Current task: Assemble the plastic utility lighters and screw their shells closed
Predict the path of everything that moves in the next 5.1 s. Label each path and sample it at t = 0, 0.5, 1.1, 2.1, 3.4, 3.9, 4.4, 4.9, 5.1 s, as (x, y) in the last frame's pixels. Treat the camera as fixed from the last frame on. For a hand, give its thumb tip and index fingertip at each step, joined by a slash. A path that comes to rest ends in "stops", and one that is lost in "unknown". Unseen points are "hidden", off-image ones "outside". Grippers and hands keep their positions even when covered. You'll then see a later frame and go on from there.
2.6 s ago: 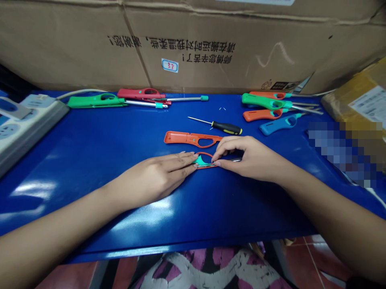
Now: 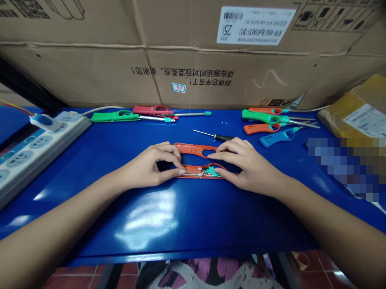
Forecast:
orange lighter shell half: (196, 149) (196, 149) (196, 149) (197, 150) (203, 170) (203, 173) (203, 172) (202, 173) (200, 171)
left hand: (185, 171)/(186, 173) (185, 171)/(189, 170) (185, 175)/(187, 175) (181, 158)/(188, 150) (189, 177)/(199, 167) (188, 181)/(198, 169) (190, 180)/(197, 169) (197, 182)/(204, 173) (194, 179)/(202, 171)
right hand: (217, 169)/(207, 160) (217, 170)/(208, 160) (213, 177)/(209, 167) (213, 175)/(209, 166) (218, 178)/(218, 168) (218, 179)/(218, 170) (218, 180)/(217, 171) (213, 175)/(212, 173) (214, 173)/(213, 170)

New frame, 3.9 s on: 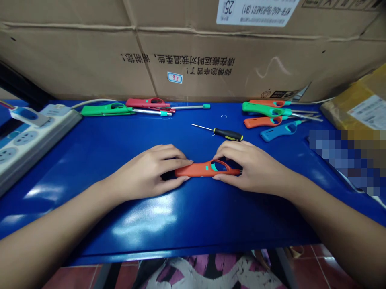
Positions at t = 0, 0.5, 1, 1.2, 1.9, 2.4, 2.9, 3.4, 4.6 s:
orange utility lighter body with teal trigger: (210, 173) (210, 171) (205, 171) (204, 170) (203, 161) (204, 169) (202, 162) (202, 159) (198, 156)
orange lighter shell half: (201, 169) (202, 168) (200, 170) (198, 168) (197, 159) (198, 167) (195, 161) (194, 158) (191, 157)
left hand: (185, 178)/(196, 166) (188, 177)/(195, 165) (195, 180)/(202, 170) (192, 176)/(200, 168) (189, 149)/(195, 152) (195, 179)/(201, 166) (185, 168)/(192, 161) (183, 150)/(187, 152) (182, 148)/(187, 156)
right hand: (217, 176)/(217, 166) (216, 176)/(215, 167) (212, 172)/(210, 169) (213, 170)/(211, 167) (213, 172)/(203, 153) (212, 175)/(205, 164) (223, 165)/(218, 167) (222, 162)/(228, 165) (220, 162)/(219, 160)

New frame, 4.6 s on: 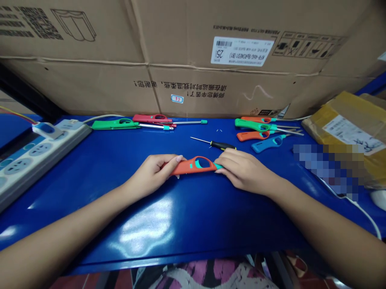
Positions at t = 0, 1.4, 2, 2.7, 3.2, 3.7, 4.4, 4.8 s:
orange utility lighter body with teal trigger: (198, 165) (200, 173) (205, 173) (208, 176) stops
black and yellow screwdriver: (216, 144) (240, 137) (247, 135) (231, 150) (231, 149) (231, 150) (226, 156) (222, 157)
tiny silver screw: hidden (211, 147) (207, 142) (192, 161) (189, 163) (190, 165) (189, 170) (189, 171)
left hand: (184, 158)/(187, 166) (190, 180)/(195, 167) (191, 173)/(196, 164) (192, 161)/(192, 162) (189, 164)/(190, 158) (192, 168)/(193, 168) (190, 173)/(190, 174) (189, 174)/(190, 176)
right hand: (217, 171)/(216, 169) (244, 135)/(243, 134) (261, 126)/(257, 127) (244, 141)/(239, 140) (243, 140)/(240, 141) (245, 141)/(240, 142) (235, 149)/(235, 150) (226, 153)/(225, 150)

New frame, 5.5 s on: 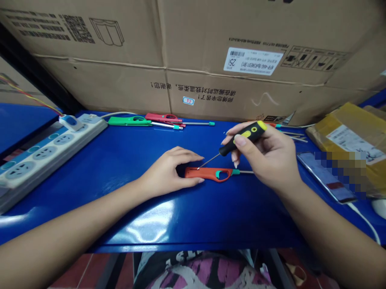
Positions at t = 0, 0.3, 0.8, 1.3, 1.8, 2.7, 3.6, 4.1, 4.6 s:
orange utility lighter body with teal trigger: (215, 174) (216, 174) (216, 175) (225, 182) (224, 182) (221, 182) (224, 182) stops
black and yellow screwdriver: (229, 147) (240, 143) (238, 148) (226, 163) (223, 165) (215, 159) (213, 163) (215, 160) (213, 163)
tiny silver screw: (198, 169) (207, 167) (205, 175) (203, 182) (203, 182) (203, 188) (202, 187) (204, 183) (204, 184)
left hand: (202, 180)/(205, 160) (192, 158)/(180, 166) (192, 183)/(199, 171) (206, 195)/(210, 179) (207, 194)/(210, 179) (205, 195)/(209, 179) (206, 194)/(210, 179) stops
right hand: (233, 136)/(231, 135) (251, 125)/(242, 127) (248, 129)/(243, 135) (229, 151)/(230, 151) (223, 156)/(225, 154) (211, 162)/(200, 137) (215, 165)/(201, 140) (219, 155)/(211, 138) (217, 161)/(205, 135)

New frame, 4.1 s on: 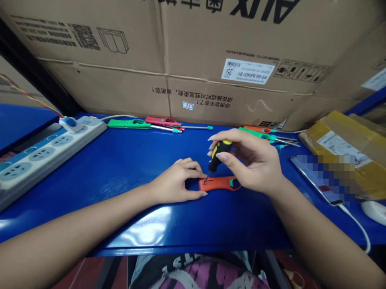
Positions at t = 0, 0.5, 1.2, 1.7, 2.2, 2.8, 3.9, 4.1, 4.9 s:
black and yellow screwdriver: (215, 161) (213, 164) (214, 161) (220, 162) (217, 161) (224, 161) (215, 160) (220, 159) (214, 160)
right hand: (218, 157)/(211, 141) (216, 162)/(205, 138) (221, 154)/(205, 138) (213, 165)/(208, 144) (224, 157)/(205, 133) (214, 165)/(212, 148) (218, 162)/(207, 138) (218, 162)/(212, 143) (214, 166)/(204, 139)

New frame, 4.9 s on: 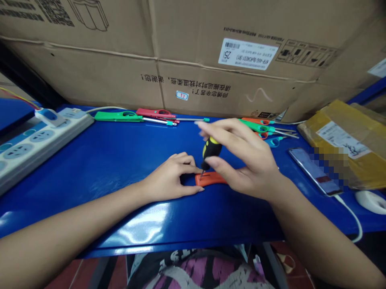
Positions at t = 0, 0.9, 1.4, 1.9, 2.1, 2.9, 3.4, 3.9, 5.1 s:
orange utility lighter body with teal trigger: (218, 179) (217, 180) (218, 181) (217, 175) (201, 174) (206, 168) (204, 162) (226, 144) (264, 139)
black and yellow screwdriver: (208, 156) (212, 157) (207, 159) (226, 139) (230, 134) (213, 147) stops
green utility lighter: (127, 116) (127, 116) (127, 116) (127, 116) (127, 116) (127, 116) (127, 116) (127, 116) (135, 136)
left hand: (203, 189)/(205, 175) (204, 189)/(205, 176) (203, 189)/(203, 178) (193, 185)/(194, 174) (188, 183)/(184, 168) (194, 166)/(193, 171) (193, 164)/(195, 167) (180, 144)/(183, 140) (142, 138)/(144, 136)
right hand: (209, 162)/(196, 131) (209, 164)/(196, 141) (208, 166)/(195, 147) unknown

